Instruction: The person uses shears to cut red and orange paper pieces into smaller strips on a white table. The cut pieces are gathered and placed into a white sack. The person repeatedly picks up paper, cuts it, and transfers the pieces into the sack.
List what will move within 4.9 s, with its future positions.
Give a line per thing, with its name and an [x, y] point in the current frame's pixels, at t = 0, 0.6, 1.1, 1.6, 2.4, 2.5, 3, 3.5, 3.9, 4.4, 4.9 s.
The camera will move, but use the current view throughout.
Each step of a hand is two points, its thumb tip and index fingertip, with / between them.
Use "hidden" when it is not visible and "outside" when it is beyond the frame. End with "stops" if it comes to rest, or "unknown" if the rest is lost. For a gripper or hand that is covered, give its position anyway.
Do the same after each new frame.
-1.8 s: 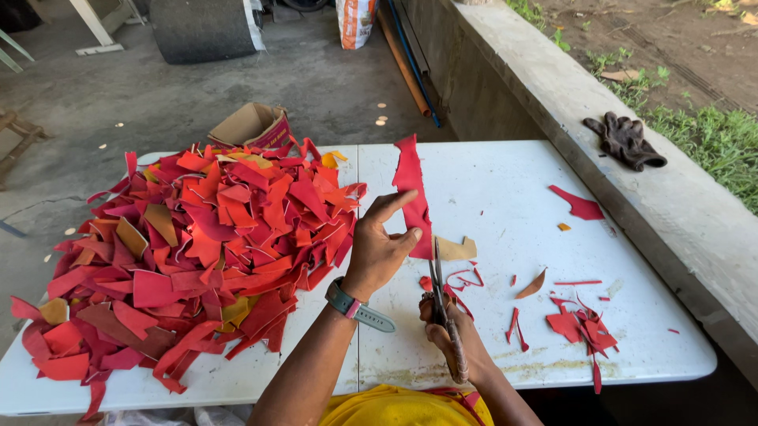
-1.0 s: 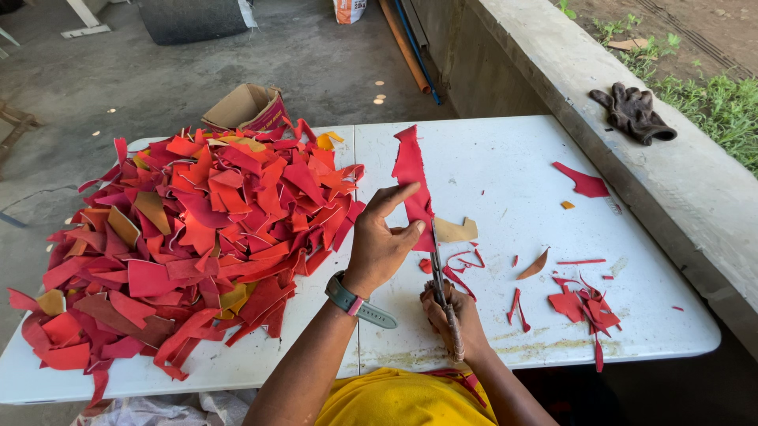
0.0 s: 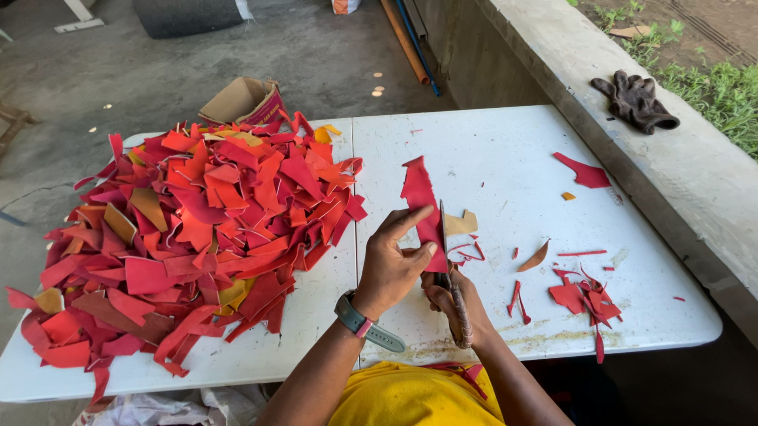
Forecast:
metal shears with wrapped handles: [448, 270] [445, 279] [451, 291] [454, 292] [453, 301] [452, 303] [465, 267] [600, 273] [611, 284] [671, 270] [537, 240]
long red strip: [423, 211] [421, 207] [433, 229] [432, 233] [436, 251] [433, 249] [434, 252] [265, 202] stops
left hand: [433, 243]/[432, 204] [423, 227]/[425, 191] [434, 247]/[436, 209] [438, 263]/[434, 209] [434, 255]/[436, 210] [435, 260]/[435, 214] [437, 265]/[435, 221] [255, 188]/[227, 149] [410, 275]/[405, 254] [426, 299]/[414, 257] [471, 301]/[459, 254]
right hand: [433, 288]/[431, 290] [429, 290]/[428, 302] [431, 293]/[429, 304] [429, 292]/[434, 300] [429, 297]/[427, 309] [429, 296]/[430, 309] [455, 280]/[444, 296] [573, 270]/[572, 289] [588, 287]/[583, 302] [643, 273]/[645, 281] [537, 250]/[540, 242]

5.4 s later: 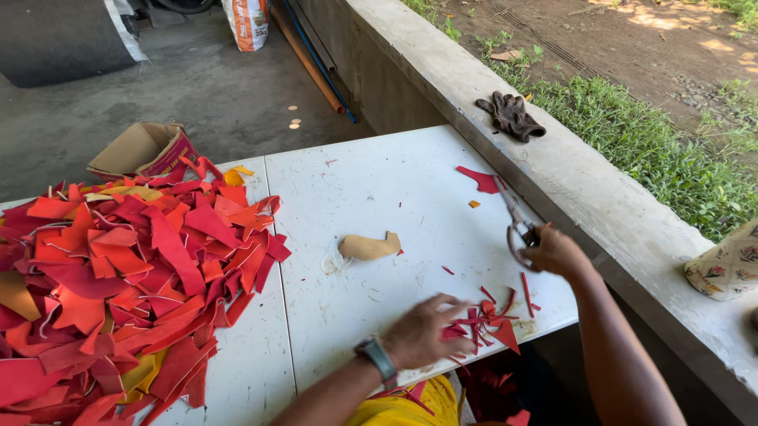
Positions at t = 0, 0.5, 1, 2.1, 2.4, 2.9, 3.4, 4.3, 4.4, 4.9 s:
metal shears with wrapped handles: [518, 219] [500, 233] [494, 269] [416, 291] [387, 305] [361, 314] [365, 308] [375, 297] [374, 297] [436, 281]
red piece with a narrow tail: [482, 181] [458, 214] [394, 305] [329, 241] [300, 237] [313, 249] [319, 247] [340, 263] [339, 263] [273, 240]
tan piece: [370, 246] [373, 226] [351, 228] stops
bunch of thin red trimmings: [483, 325] [456, 349] stops
small orange scrap: [474, 204] [464, 230] [412, 331] stops
small red triangular offcut: hidden hidden hidden hidden hidden hidden hidden [366, 245] [404, 245] [404, 245]
left hand: [470, 345]/[466, 304] [381, 257]/[364, 233] [387, 302]/[371, 276] [332, 261]/[308, 225] [310, 259]/[314, 239] [329, 267]/[327, 237] [333, 267]/[329, 232] [351, 281]/[348, 238] [351, 280]/[344, 238] [210, 200]/[157, 168]
right hand: [517, 254]/[526, 247] [531, 255]/[527, 248] [458, 289]/[466, 292] [400, 303]/[400, 317] [369, 318]/[375, 334] [348, 338]/[345, 333] [348, 322]/[352, 332] [356, 310]/[358, 325] [355, 308]/[360, 327] [415, 287]/[416, 303]

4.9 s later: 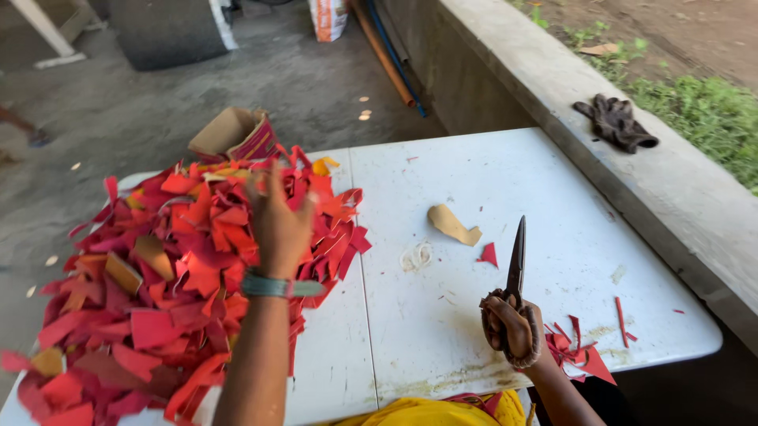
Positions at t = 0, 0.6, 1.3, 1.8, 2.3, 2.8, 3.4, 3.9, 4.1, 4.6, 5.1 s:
metal shears with wrapped handles: [514, 293] [518, 290] [538, 213] [512, 198] [492, 222] [513, 226] [506, 231] [491, 256] [572, 251] [586, 307] [420, 322]
red piece with a narrow tail: [370, 234] [305, 206] stops
tan piece: [454, 225] [466, 217] [437, 211] [414, 196] [413, 220] [433, 234] [550, 193] stops
bunch of thin red trimmings: [572, 354] [572, 354] [572, 354] [572, 354] [572, 354] [572, 354] [572, 354] [572, 354] [572, 354] [534, 355] hidden
left hand: [309, 194]/[271, 162] [451, 225]/[440, 206] [421, 231]/[423, 197] [421, 228]/[410, 182] [401, 223]/[406, 191] [390, 242]/[375, 203] [366, 348]/[356, 318] [347, 367]/[344, 342] [350, 364]/[343, 340] [548, 396]/[555, 357] [270, 408]/[250, 418]
right hand: [490, 297]/[490, 313] [497, 294]/[497, 310] [467, 242]/[461, 213] [442, 229]/[442, 207] [434, 259]/[428, 239] [466, 253]/[458, 234] [492, 259]/[507, 251] [494, 277]/[493, 260] [571, 278]/[572, 268] [582, 342]/[576, 331] [436, 349]/[431, 324]

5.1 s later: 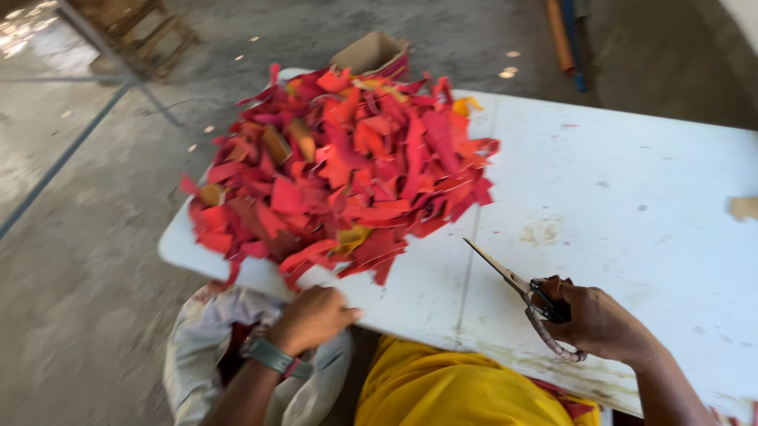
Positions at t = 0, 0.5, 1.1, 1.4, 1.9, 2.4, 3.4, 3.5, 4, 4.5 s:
metal shears with wrapped handles: [527, 291] [394, 305] [333, 315] [311, 309] stops
white woven sack: [243, 355] [240, 363] [263, 365] [265, 365] [271, 365] stops
left hand: [359, 313]/[340, 314] [338, 333]/[339, 310] [279, 355]/[277, 353] [308, 376]/[306, 376] [281, 352]/[277, 354] [281, 356]/[274, 356] [313, 329]/[304, 328] [315, 330]/[305, 329] [313, 331]/[303, 326] [244, 352]/[236, 335]
right hand: [538, 323]/[537, 297] [430, 329]/[422, 302] [372, 327]/[365, 305] [349, 318]/[341, 300] [348, 311]/[339, 291] [348, 309]/[337, 286] [341, 315]/[327, 289] [343, 312]/[331, 287] [348, 316]/[337, 293] [350, 315]/[338, 297]

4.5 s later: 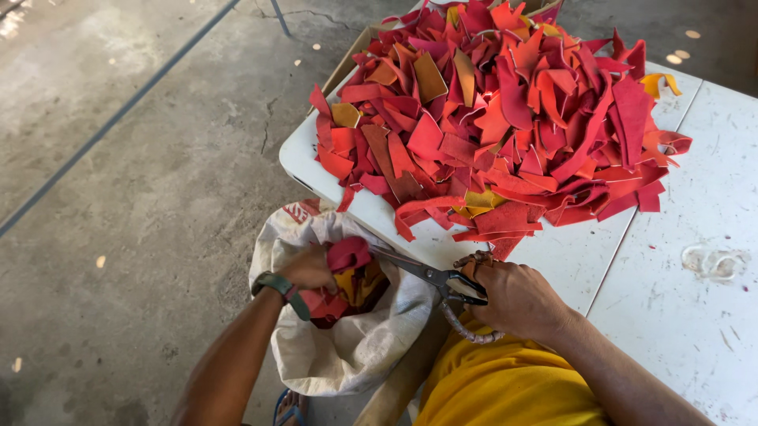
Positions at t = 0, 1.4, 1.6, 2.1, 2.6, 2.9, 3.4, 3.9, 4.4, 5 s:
metal shears with wrapped handles: [435, 277] outside outside outside outside outside outside [557, 283] [454, 250] [406, 248]
bunch of red and yellow pieces: [341, 278] [635, 244] outside outside [744, 287] [739, 283] [741, 270] stops
left hand: [334, 291]/[326, 270] [642, 274]/[647, 240] outside outside [669, 328]/[712, 239] [717, 325]/[732, 246] [595, 290]/[603, 263] [384, 276]/[384, 274] [410, 247]/[412, 235] [355, 278]/[341, 266]
right hand: [479, 302]/[466, 275] outside outside outside outside outside outside [592, 322]/[597, 282] [478, 279]/[492, 260] [434, 275]/[443, 249]

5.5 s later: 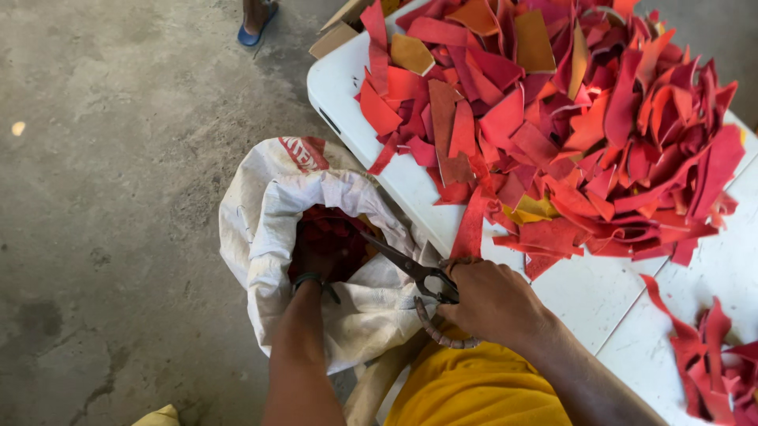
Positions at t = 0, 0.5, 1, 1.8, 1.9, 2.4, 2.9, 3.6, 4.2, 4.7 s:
metal shears with wrapped handles: [418, 272] [412, 253] [407, 260] [394, 253] [380, 254] [355, 258] [364, 247] [371, 241] [364, 255] [489, 286]
bunch of red and orange pieces: hidden hidden hidden hidden hidden hidden hidden [322, 262] [323, 274] [421, 293]
left hand: [354, 246]/[322, 221] [355, 210]/[316, 204] [369, 215]/[340, 206] [333, 203]/[315, 196] [334, 202]/[317, 195] [334, 201]/[323, 195] [327, 197]/[319, 193] [322, 255]/[320, 246] [313, 274]/[314, 254] [413, 295]/[413, 264]
right hand: [443, 310]/[460, 288] [433, 293]/[449, 270] [428, 297]/[444, 270] [412, 284]/[424, 256] [400, 285]/[410, 259] [378, 286]/[382, 254] [377, 272]/[392, 250] [394, 278]/[411, 255] [392, 298]/[409, 276] [506, 352]/[533, 322]

